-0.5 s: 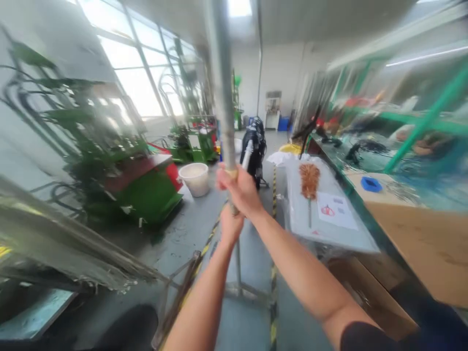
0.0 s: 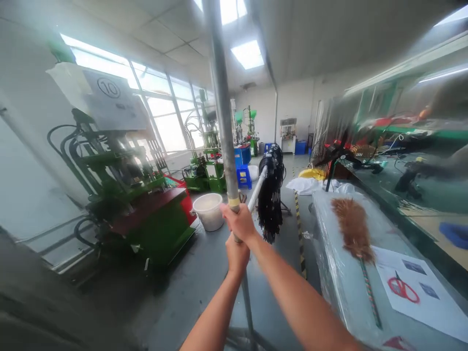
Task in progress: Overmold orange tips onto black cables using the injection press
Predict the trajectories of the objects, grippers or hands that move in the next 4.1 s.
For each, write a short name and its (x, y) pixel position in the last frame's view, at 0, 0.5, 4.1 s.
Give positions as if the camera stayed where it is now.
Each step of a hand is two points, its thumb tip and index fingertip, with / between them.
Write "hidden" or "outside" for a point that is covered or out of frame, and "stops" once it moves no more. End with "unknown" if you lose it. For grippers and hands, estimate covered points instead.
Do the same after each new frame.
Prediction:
wheeled metal pipe rack: (250, 203) (251, 168) (270, 126)
bundle of black cables: (271, 190) (260, 155) (269, 127)
left hand: (247, 235)/(247, 237) (253, 189)/(253, 190) (271, 131)/(271, 131)
right hand: (223, 205)/(228, 219) (240, 165)/(242, 174) (269, 126)/(269, 127)

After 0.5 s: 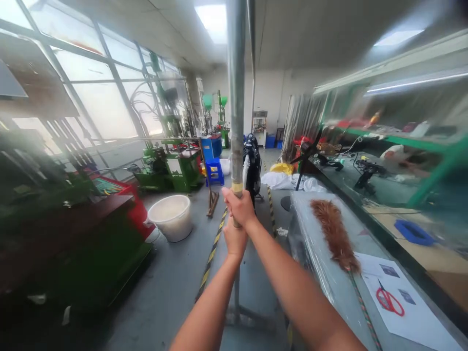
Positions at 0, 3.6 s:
wheeled metal pipe rack: (241, 190) (243, 120)
bundle of black cables: (252, 166) (242, 121)
left hand: (242, 222)/(242, 223) (245, 125)/(244, 126)
right hand: (224, 191)/(228, 206) (242, 119)/(243, 121)

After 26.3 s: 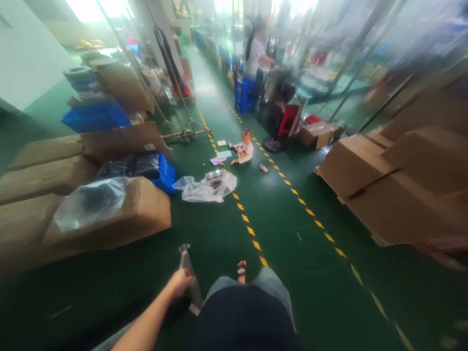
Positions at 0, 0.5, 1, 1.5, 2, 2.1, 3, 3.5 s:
clear plastic bag: (205, 188) (205, 188) (205, 188) (205, 188) (204, 185) (204, 186) (199, 181) (199, 181)
left hand: (194, 279)/(191, 285) (202, 248)/(200, 252) (180, 197)/(177, 201) (196, 181)/(196, 184) (205, 181)/(205, 183) (204, 181)/(204, 183) (206, 176)/(205, 177) (207, 181)/(206, 182)

